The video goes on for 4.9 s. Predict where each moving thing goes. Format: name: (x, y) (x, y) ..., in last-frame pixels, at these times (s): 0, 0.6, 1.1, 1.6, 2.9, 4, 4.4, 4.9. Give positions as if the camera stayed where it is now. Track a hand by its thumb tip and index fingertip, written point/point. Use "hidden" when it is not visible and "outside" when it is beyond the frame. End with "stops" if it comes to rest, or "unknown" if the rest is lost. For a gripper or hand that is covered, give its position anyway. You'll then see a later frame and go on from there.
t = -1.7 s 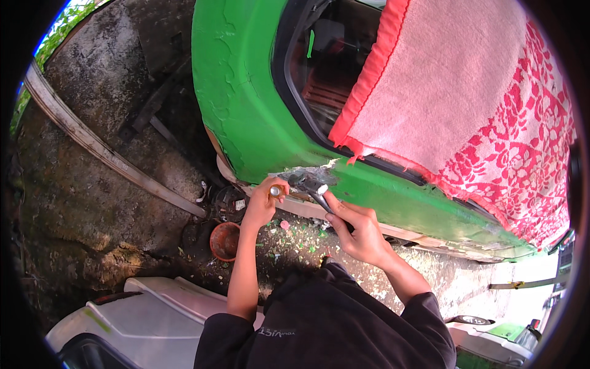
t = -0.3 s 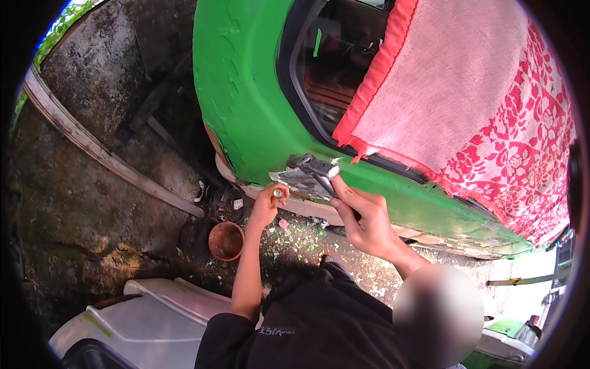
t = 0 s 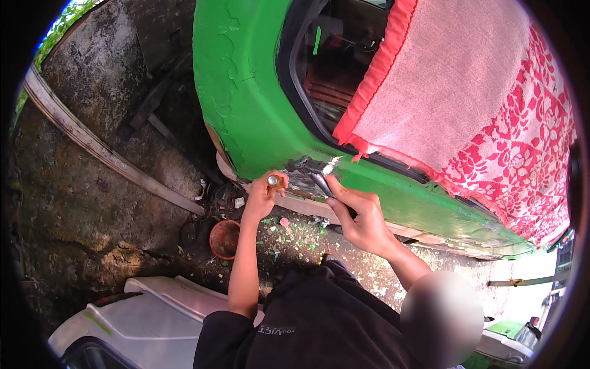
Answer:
metal hammer: (319, 177) (290, 190) (310, 181) (308, 188) (317, 215) (298, 263) (293, 278) (295, 264)
yellow-handled screwdriver: (272, 184) (274, 191) (279, 186) (281, 191) (286, 210) (290, 220) stops
left hand: (274, 187)/(284, 183) (274, 194)/(285, 186) (282, 187)/(291, 186) (281, 192)/(295, 185) (288, 212)/(295, 202) (298, 228)/(297, 216) (295, 222)/(295, 215) (294, 217)/(295, 213)
right hand: (332, 203)/(327, 176) (318, 217)/(301, 188) (327, 206)/(317, 177) (328, 210)/(318, 183) (334, 234)/(326, 210) (307, 272)/(305, 256) (300, 280)/(298, 267) (303, 275)/(301, 259)

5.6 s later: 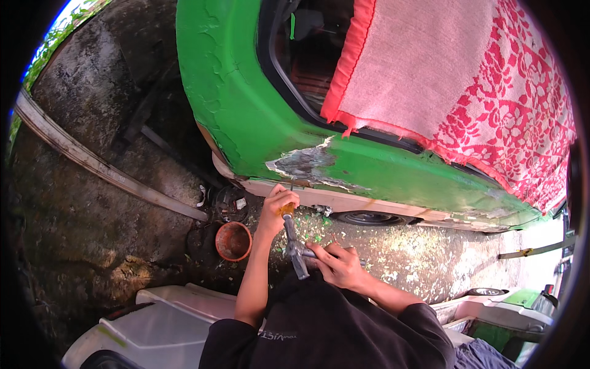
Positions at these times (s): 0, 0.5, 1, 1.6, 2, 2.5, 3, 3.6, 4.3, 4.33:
metal hammer: (303, 251) (302, 252) (305, 251) (310, 247) (308, 249) (302, 246) (309, 252) (321, 242) (318, 251) (317, 254)
right hand: (316, 258)/(309, 243) (311, 260)/(306, 245) (314, 260)/(311, 243) (317, 258)/(316, 241) (316, 259)/(314, 241) (311, 257)/(308, 239) (318, 255)/(314, 238) (327, 253)/(326, 236) (324, 260)/(323, 243) (323, 262)/(322, 244)

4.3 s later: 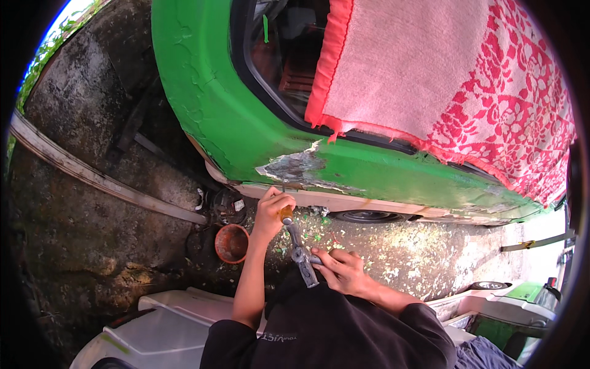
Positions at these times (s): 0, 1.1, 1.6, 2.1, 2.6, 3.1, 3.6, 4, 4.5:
metal hammer: (309, 258) (300, 242) (299, 244) (306, 257) (324, 229) (336, 208) (358, 205) (368, 207) (380, 216)
yellow-handled screwdriver: (286, 209) (276, 203) (280, 205) (282, 202) (279, 211) (278, 226) (304, 211) (314, 212) (339, 205)
left hand: (292, 209)/(292, 204) (282, 205)/(283, 199) (286, 206)/(286, 200) (293, 203)/(287, 197) (286, 212)/(286, 204) (286, 225)/(284, 218) (307, 214)/(297, 215) (324, 209)/(319, 213) (342, 207)/(344, 198)
right hand: (316, 265)/(313, 249) (311, 257)/(308, 238) (308, 259)/(305, 239) (313, 254)/(309, 239) (327, 239)/(329, 225) (342, 218)/(341, 211) (365, 213)/(361, 209) (374, 218)/(369, 212) (384, 225)/(380, 218)

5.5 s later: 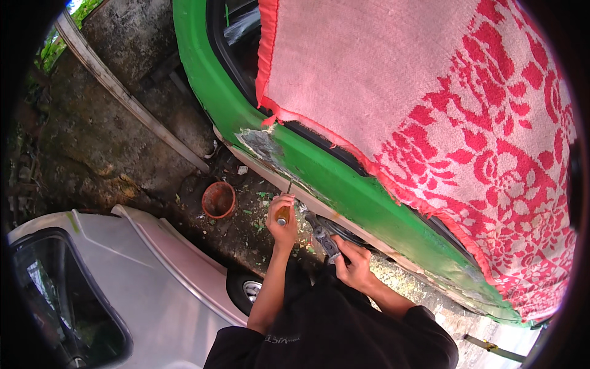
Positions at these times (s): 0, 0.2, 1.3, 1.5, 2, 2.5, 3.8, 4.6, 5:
metal hammer: (324, 239) (317, 241) (300, 259) (304, 243) (315, 253) (313, 235) (288, 224) (226, 252) (256, 252)
yellow-handled screwdriver: (284, 208) (281, 204) (288, 203) (292, 201) (291, 202) (282, 210) (274, 245) (270, 227) (301, 210)
left hand: (293, 203)/(289, 202) (292, 199)/(287, 198) (295, 196)/(294, 196) (298, 198)/(296, 197) (296, 199)/(295, 195) (290, 202)/(286, 200) (287, 239)/(283, 233) (217, 239)/(222, 241) (253, 226)/(254, 231)
right hand: (333, 250)/(331, 235) (325, 252)/(324, 236) (308, 258)/(306, 241) (313, 255)/(312, 237) (323, 258)/(320, 242) (319, 247)/(322, 232) (278, 218)/(272, 222) (271, 228)/(264, 230) (309, 228)/(307, 212)

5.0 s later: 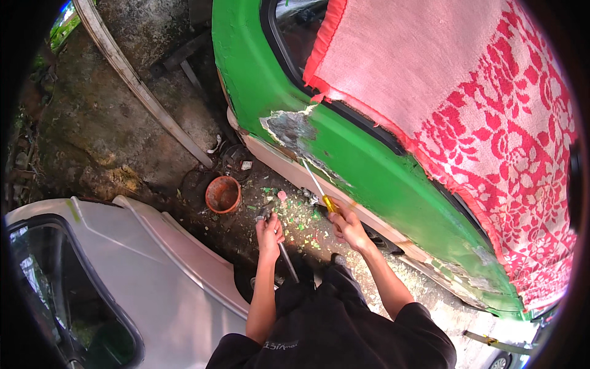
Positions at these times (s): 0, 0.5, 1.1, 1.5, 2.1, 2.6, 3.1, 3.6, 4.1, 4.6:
metal hammer: (277, 241) (346, 232) (342, 203) (353, 226) (324, 231) (314, 208) (293, 192) (300, 196) (287, 185) (281, 181)
yellow-handled screwdriver: (324, 196) (349, 211) (352, 203) (349, 207) (332, 202) (317, 186) (298, 180) (311, 186) (293, 166) (286, 161)
left hand: (275, 213)/(275, 219) (343, 202)/(346, 200) (346, 194)/(346, 191) (342, 201)/(345, 199) (321, 204)/(320, 199) (313, 185)/(310, 180) (297, 172)/(295, 168) (305, 174)/(303, 170) (290, 161)/(289, 158) (282, 156)/(285, 152)
right hand: (333, 214)/(329, 199) (357, 223)/(353, 207) (362, 208)/(357, 198) (361, 214)/(354, 204) (343, 210)/(338, 202) (324, 194)/(320, 186) (306, 190)/(305, 180) (318, 194)/(315, 184) (301, 177)/(299, 168) (294, 170)/(293, 162)

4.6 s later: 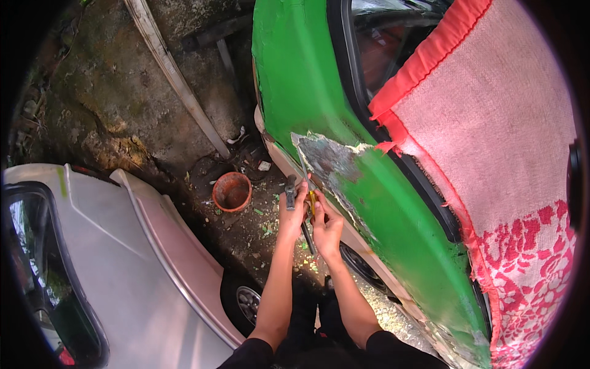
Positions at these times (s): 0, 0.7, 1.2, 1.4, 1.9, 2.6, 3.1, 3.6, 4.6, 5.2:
metal hammer: (299, 213) (298, 211) (297, 212) (291, 199) (296, 202) (294, 202) (298, 211) (305, 213) (307, 215) (307, 206)
yellow-handled screwdriver: (311, 192) (307, 186) (310, 202) (306, 191) (309, 193) (310, 189) (319, 193) (321, 199) (330, 208) (322, 198)
left hand: (307, 185)/(312, 179) (308, 182)/(310, 174) (311, 189)/(312, 182) (306, 181)/(309, 173) (309, 177)/(311, 170) (310, 181)/(315, 175) (313, 191)/(315, 184) (324, 187)/(325, 176) (324, 189)/(322, 179) (325, 188)/(326, 177)
right hand: (317, 205)/(318, 194) (313, 199)/(314, 187) (314, 217)/(316, 204) (312, 208)/(315, 194) (315, 210)/(316, 198) (316, 210)/(318, 198) (327, 204)/(326, 192) (327, 214)/(324, 201) (337, 223)/(334, 207) (333, 217)/(330, 203)

